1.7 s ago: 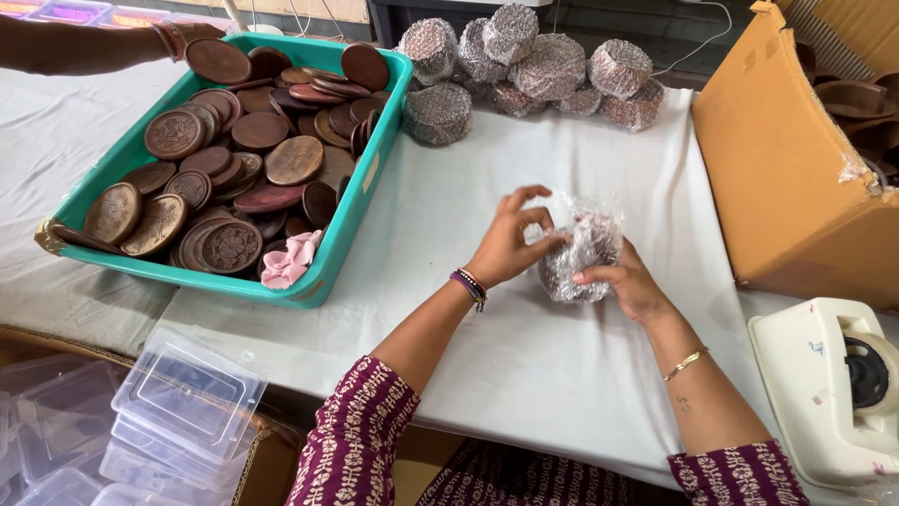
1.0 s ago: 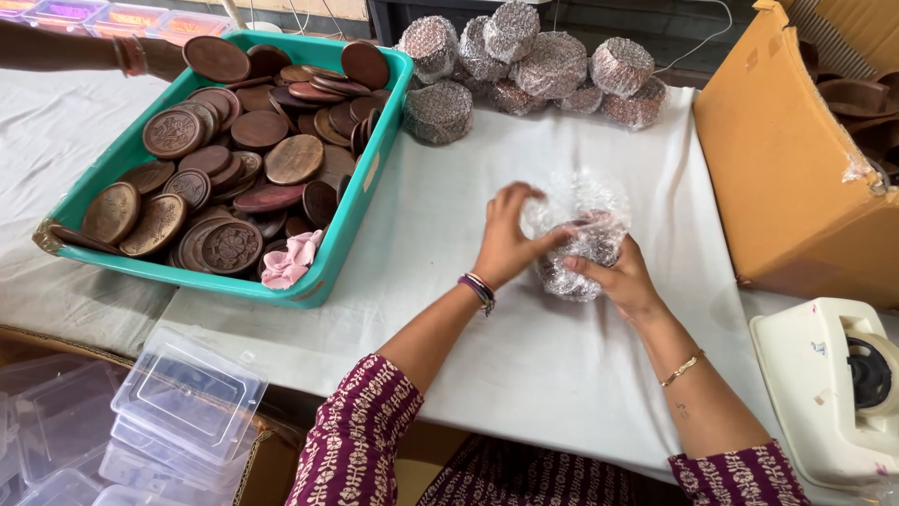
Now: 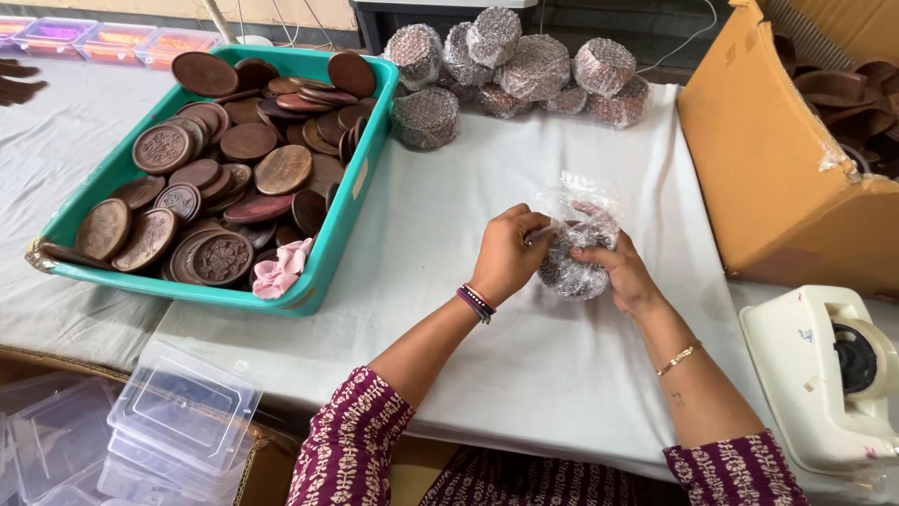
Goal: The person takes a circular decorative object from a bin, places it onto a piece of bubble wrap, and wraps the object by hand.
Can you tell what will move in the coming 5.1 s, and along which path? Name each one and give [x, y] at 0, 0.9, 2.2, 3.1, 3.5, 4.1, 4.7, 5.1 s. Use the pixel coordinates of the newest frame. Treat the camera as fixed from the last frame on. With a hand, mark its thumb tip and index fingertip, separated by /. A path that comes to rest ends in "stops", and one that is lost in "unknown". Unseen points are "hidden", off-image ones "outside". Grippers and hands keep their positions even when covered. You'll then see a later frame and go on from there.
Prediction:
round wooden object in bubble wrap: [576, 256] [575, 257] [577, 259] [565, 265] [567, 275] [585, 258] [567, 245] [584, 247]
left hand: [551, 236]/[550, 226] [553, 245]/[552, 229] [576, 263]/[568, 232] [532, 217]/[532, 212] [549, 274]/[565, 196] [561, 267]/[591, 252] [541, 261]/[553, 249] [564, 286]/[581, 266]
right hand: [576, 253]/[577, 208] [571, 242]/[568, 224] [580, 284]/[605, 198] [554, 285]/[571, 216] [565, 296]/[582, 203] [574, 254]/[590, 203] [598, 255]/[591, 211] [574, 243]/[594, 218]

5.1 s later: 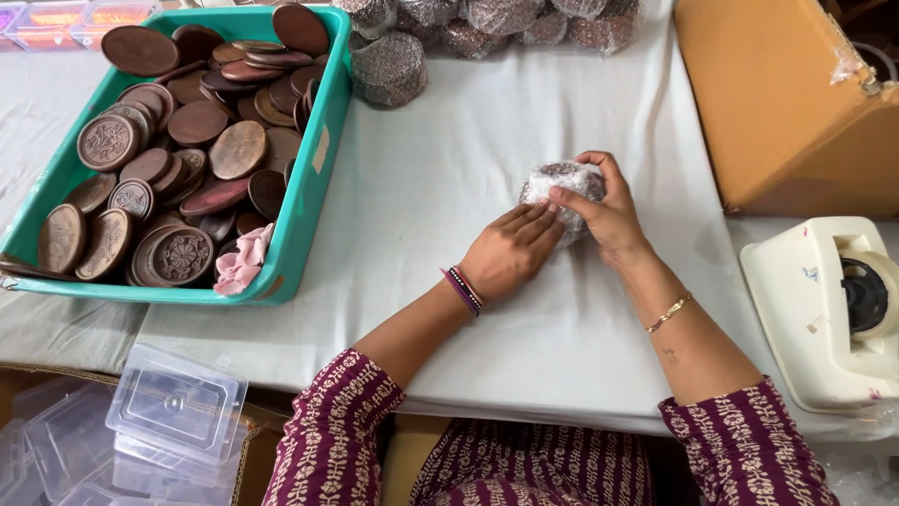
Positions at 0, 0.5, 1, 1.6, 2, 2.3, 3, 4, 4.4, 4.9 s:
round wooden object in bubble wrap: [562, 197] [557, 199] [555, 194] [558, 191] [527, 184] [530, 186] [524, 167] [495, 147] [507, 141] [520, 150]
strip of clear tape: hidden hidden hidden hidden hidden hidden hidden outside [608, 280] [538, 184]
left hand: [544, 241]/[559, 218] [554, 232]/[544, 173] [559, 235]/[541, 174] [565, 244]/[553, 180] [497, 194]/[517, 161] [498, 193]/[525, 157] [502, 183]/[520, 144] [512, 184]/[482, 137] [527, 176]/[516, 153] [529, 188]/[518, 151]
right hand: [551, 194]/[572, 162] [571, 206]/[589, 158] [594, 184]/[576, 149] [562, 222]/[572, 153] [683, 234]/[715, 191] [898, 332]/[896, 336] outside outside [608, 289]/[625, 289] [545, 184]/[545, 187]

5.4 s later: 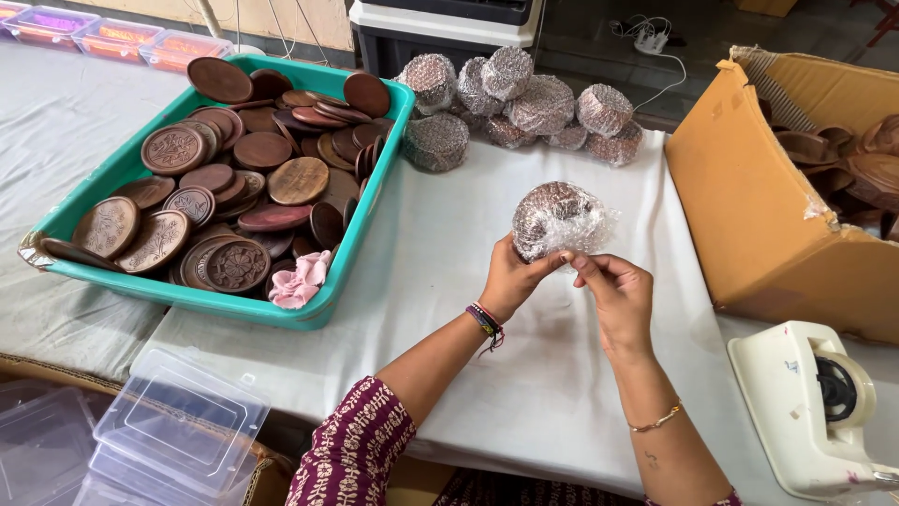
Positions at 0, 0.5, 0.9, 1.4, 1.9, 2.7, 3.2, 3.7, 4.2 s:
round wooden object in bubble wrap: [558, 224] [553, 224] [551, 222] [572, 243] [544, 275] [552, 285] [563, 274] [563, 267] [562, 263]
left hand: [566, 253]/[560, 235] [555, 243]/[553, 233] [552, 248]/[543, 226] [526, 268]/[532, 226] [535, 259]/[543, 245] [537, 276]/[559, 263] [558, 277]/[564, 253] [545, 261]/[554, 254] [555, 270]/[566, 248]
right hand: [577, 260]/[573, 260] [569, 267]/[557, 259] [552, 264]/[558, 218] [561, 270]/[589, 224] [537, 310]/[549, 243] [544, 311]/[558, 241] [548, 304]/[557, 240] [547, 287]/[549, 241] [556, 278]/[559, 242]

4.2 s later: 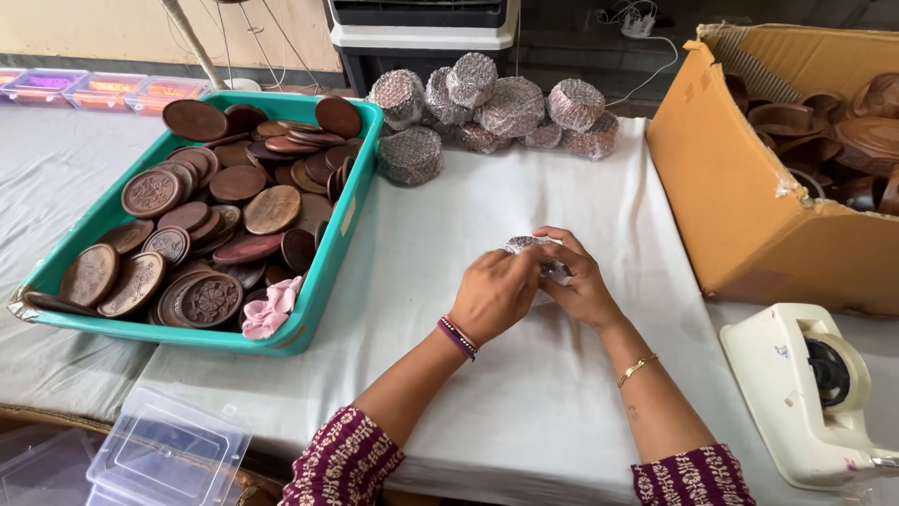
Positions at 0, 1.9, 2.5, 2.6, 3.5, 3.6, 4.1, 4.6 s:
round wooden object in bubble wrap: [535, 263] [511, 246] [552, 290] [550, 292] [547, 294] [547, 294] [543, 296] [557, 285]
left hand: [528, 271]/[534, 248] [522, 275]/[508, 226] [537, 280]/[535, 239] [536, 290]/[544, 257] [521, 271]/[518, 266] [520, 275]/[520, 271] [521, 264]/[516, 254] [548, 285]/[544, 283]
right hand: [534, 279]/[531, 242] [846, 421]/[864, 413] [542, 310]/[560, 243] [541, 313]/[557, 242] [543, 319]/[558, 269] [542, 319]/[557, 269] [539, 325]/[539, 282] [549, 309]/[559, 259]

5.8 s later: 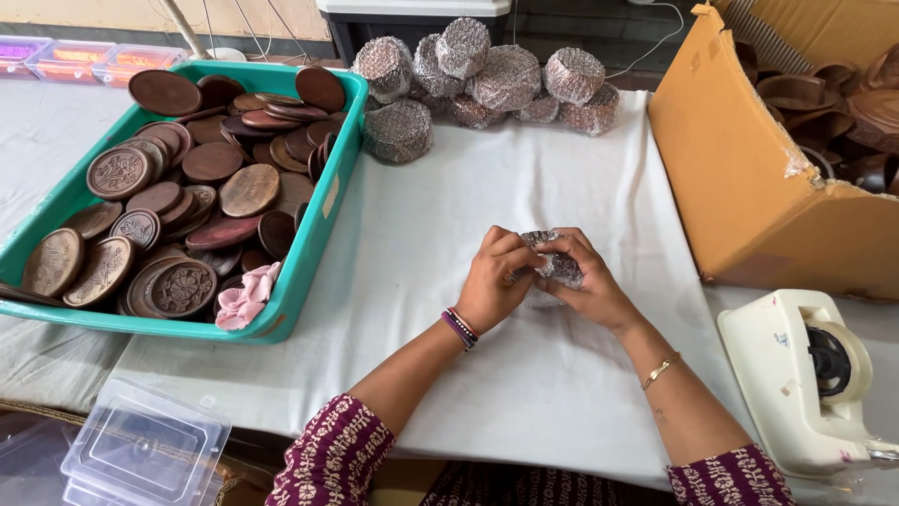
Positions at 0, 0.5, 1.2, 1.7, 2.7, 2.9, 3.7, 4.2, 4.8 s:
round wooden object in bubble wrap: [548, 266] [542, 271] [545, 267] [525, 258] stops
strip of clear tape: hidden hidden hidden hidden [885, 475] [863, 480] [543, 255] [537, 258] [533, 257]
left hand: [532, 275]/[540, 263] [528, 256]/[517, 213] [547, 279]/[533, 246] [535, 262]/[513, 234] [537, 260]/[514, 234] [537, 259]/[514, 230] [537, 261]/[514, 228] [532, 266]/[516, 228] [533, 253]/[511, 230]
right hand: [537, 286]/[535, 252] [544, 273]/[537, 258] [541, 296]/[547, 229] [878, 409]/[873, 417] [889, 484]/[896, 494] [860, 489]/[869, 495] [546, 258]/[546, 265] [540, 261]/[543, 275] [537, 262]/[532, 265]

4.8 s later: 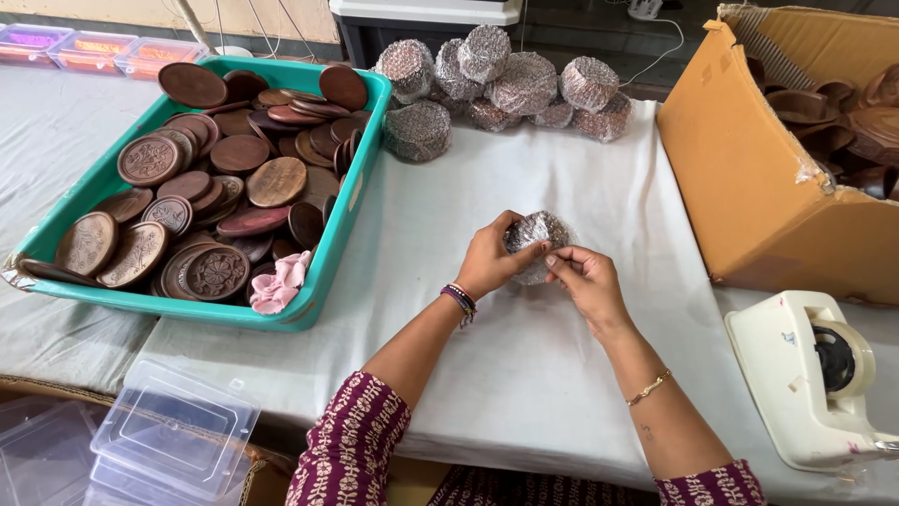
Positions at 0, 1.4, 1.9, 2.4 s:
round wooden object in bubble wrap: [537, 246] [549, 244] [528, 249] [540, 228]
left hand: [548, 246]/[525, 226] [550, 265]/[548, 215] [518, 229]/[525, 210] [523, 227]/[517, 201]
right hand: [550, 256]/[545, 260] [556, 250]/[560, 205] [559, 280]/[564, 223] [556, 268]/[578, 197]

